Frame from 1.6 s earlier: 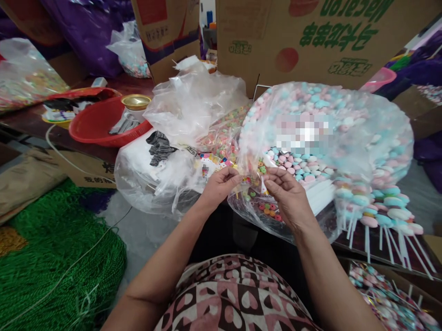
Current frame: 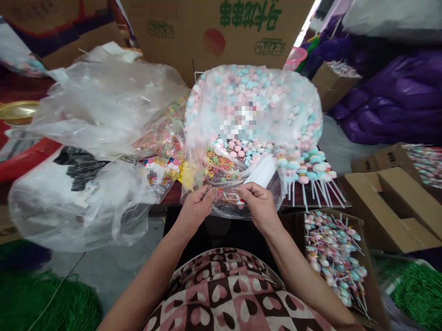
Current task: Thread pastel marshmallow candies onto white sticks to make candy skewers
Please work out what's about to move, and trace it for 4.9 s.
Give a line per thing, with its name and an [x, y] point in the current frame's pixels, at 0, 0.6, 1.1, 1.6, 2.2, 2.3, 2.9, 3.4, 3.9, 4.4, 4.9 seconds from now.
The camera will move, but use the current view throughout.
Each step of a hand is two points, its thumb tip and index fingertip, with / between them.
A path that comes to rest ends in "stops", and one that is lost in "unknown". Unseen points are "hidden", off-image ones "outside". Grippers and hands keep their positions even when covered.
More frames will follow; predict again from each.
pastel marshmallow skewer: [327, 172] [327, 172] [328, 169] [267, 185] [254, 198] [253, 199] [235, 192] [217, 194] [206, 188] [207, 185] [206, 183]
clear printed candy wrapper: [227, 195] [230, 191] [216, 179] [214, 183] [222, 191] [223, 194] [218, 185] [208, 181] [204, 177] [206, 176] [206, 174]
left hand: [218, 187]/[215, 198] [221, 180]/[215, 194] [203, 170]/[203, 187] [196, 173]/[198, 190] [202, 180]/[201, 193] [204, 182]/[203, 195] [182, 179]/[206, 169] [214, 179]/[215, 181] [214, 184]/[218, 180] [226, 188]/[231, 188] [225, 185]/[226, 195]
right hand: [237, 188]/[238, 192] [318, 178]/[309, 178] [331, 177]/[323, 181] [289, 207]/[284, 200] [288, 212]/[280, 205] [284, 212]/[277, 204] [259, 212]/[253, 209] [242, 214]/[235, 211] [234, 218]/[226, 214] [231, 216]/[223, 209] [229, 218]/[221, 210]

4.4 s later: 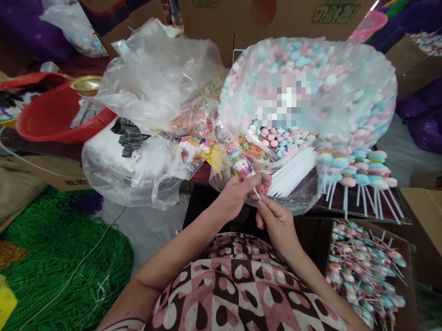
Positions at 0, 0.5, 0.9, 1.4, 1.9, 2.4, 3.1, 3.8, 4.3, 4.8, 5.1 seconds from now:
pastel marshmallow skewer: [240, 165] [238, 164] [237, 171] [236, 171] [239, 162] [252, 165] [253, 169] [259, 175] [254, 171] [253, 171] [257, 171]
clear printed candy wrapper: [235, 158] [236, 156] [232, 164] [232, 166] [238, 157] [252, 160] [255, 165] [261, 172] [256, 167] [254, 167] [258, 167]
left hand: [261, 171]/[263, 173] [258, 169]/[257, 179] [236, 151]/[237, 151] [248, 163]/[250, 168] [252, 170]/[255, 170] [258, 178]/[262, 183] [259, 184]/[250, 185] [260, 180]/[257, 184] [260, 182]/[256, 185] [258, 179]/[255, 184] [257, 178]/[253, 186]
right hand: [258, 202]/[248, 194] [254, 204]/[246, 195] [260, 203]/[253, 194] [258, 200]/[251, 193] [251, 198]/[242, 201] [260, 181]/[256, 177] [262, 180]/[256, 181] [265, 187]/[260, 189] [261, 181]/[256, 178] [261, 181]/[258, 183] [263, 184]/[260, 186]

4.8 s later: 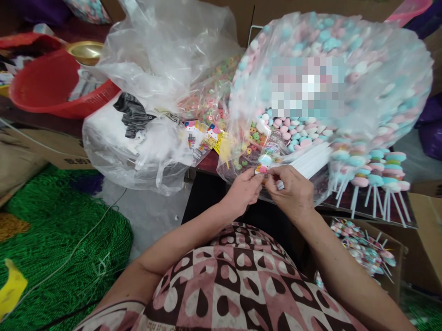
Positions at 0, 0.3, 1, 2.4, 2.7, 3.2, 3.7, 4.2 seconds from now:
pastel marshmallow skewer: [264, 162] [268, 162] [274, 162] stops
clear printed candy wrapper: [266, 158] [270, 159] [276, 159] stops
left hand: [269, 171]/[265, 176] [268, 170]/[262, 178] [271, 174]/[271, 170] [272, 181]/[277, 168] [272, 180]/[274, 166] [275, 178]/[276, 182] [271, 181]/[276, 172] [270, 181]/[275, 171]
right hand: [272, 173]/[267, 175] [272, 176]/[268, 178] [276, 181]/[272, 181] [275, 177]/[274, 174] [276, 180]/[273, 180] [279, 181]/[278, 179] [275, 179]/[273, 177] [277, 179]/[275, 178]

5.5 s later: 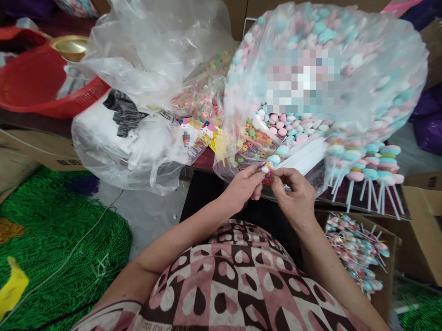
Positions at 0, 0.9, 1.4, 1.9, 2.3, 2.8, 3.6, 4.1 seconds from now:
pastel marshmallow skewer: [275, 159] [274, 158] [271, 148] [263, 137] [255, 143] [257, 144] [248, 146] [244, 144]
clear printed candy wrapper: [277, 156] [276, 155] [274, 144] [264, 130] [252, 136] [254, 137] [245, 139] [243, 139]
left hand: [267, 171]/[270, 171] [262, 177]/[264, 162] [259, 159]/[254, 157] [256, 166]/[255, 164] [267, 177]/[264, 183] [268, 161]/[261, 176] [273, 150]/[265, 148] [265, 159]/[264, 166]
right hand: [274, 177]/[272, 174] [268, 181]/[265, 184] [256, 182]/[251, 185] [254, 177]/[252, 186] [276, 173]/[269, 180] [269, 180]/[262, 180] [263, 181]/[256, 184] [264, 182]/[261, 192]

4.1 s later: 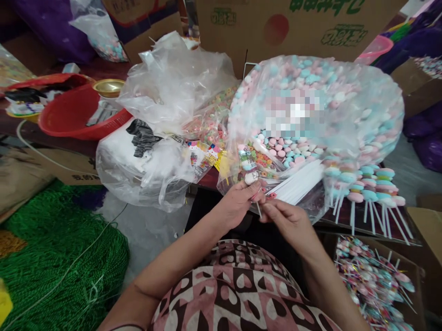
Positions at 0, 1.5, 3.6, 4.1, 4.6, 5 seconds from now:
pastel marshmallow skewer: [247, 166] [186, 146] hidden [209, 152] [221, 156] [239, 167]
clear printed candy wrapper: [246, 162] [185, 143] hidden [210, 149] [222, 153] [240, 165]
gold twist tie: hidden [213, 167] [210, 172] [217, 173] [223, 174] [231, 184]
left hand: [266, 181]/[265, 186] [192, 158]/[199, 168] unknown
right hand: [267, 201]/[264, 211] [217, 170]/[216, 173] [214, 172]/[211, 173] [223, 175]/[223, 177] [227, 176]/[226, 177] [231, 184]/[232, 178]

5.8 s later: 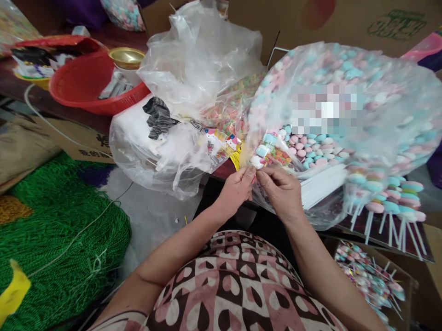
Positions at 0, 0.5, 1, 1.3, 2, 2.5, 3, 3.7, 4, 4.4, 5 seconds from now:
pastel marshmallow skewer: [261, 154] [266, 174] [263, 170] [257, 190] [286, 176] [354, 263] hidden hidden hidden hidden hidden
clear printed candy wrapper: [262, 151] [266, 174] [263, 170] [256, 193] [285, 172] [355, 261] hidden hidden hidden hidden hidden
gold twist tie: [255, 170] [270, 165] [269, 169] [268, 171] [289, 195] [345, 282] hidden hidden hidden hidden hidden
clear printed candy wrapper: hidden hidden hidden hidden hidden hidden [214, 143] [214, 143] [214, 143] [213, 140] [247, 158]
left hand: [258, 166]/[253, 182] [256, 166]/[272, 191] [257, 164]/[247, 196] [260, 184]/[265, 183] [290, 196]/[288, 197] [286, 183]/[289, 177] [267, 179]/[270, 178] [228, 148]/[226, 148] [228, 148]/[225, 144] [229, 148]/[226, 145] [256, 153]/[257, 154]
right hand: [260, 172]/[255, 174] [277, 161]/[273, 166] [270, 170]/[265, 177] [270, 172]/[268, 175] [292, 197]/[286, 186] [344, 278]/[345, 281] [323, 248]/[319, 238] [282, 223]/[276, 214] [275, 214]/[268, 207] [270, 212]/[263, 205] [273, 172]/[272, 160]

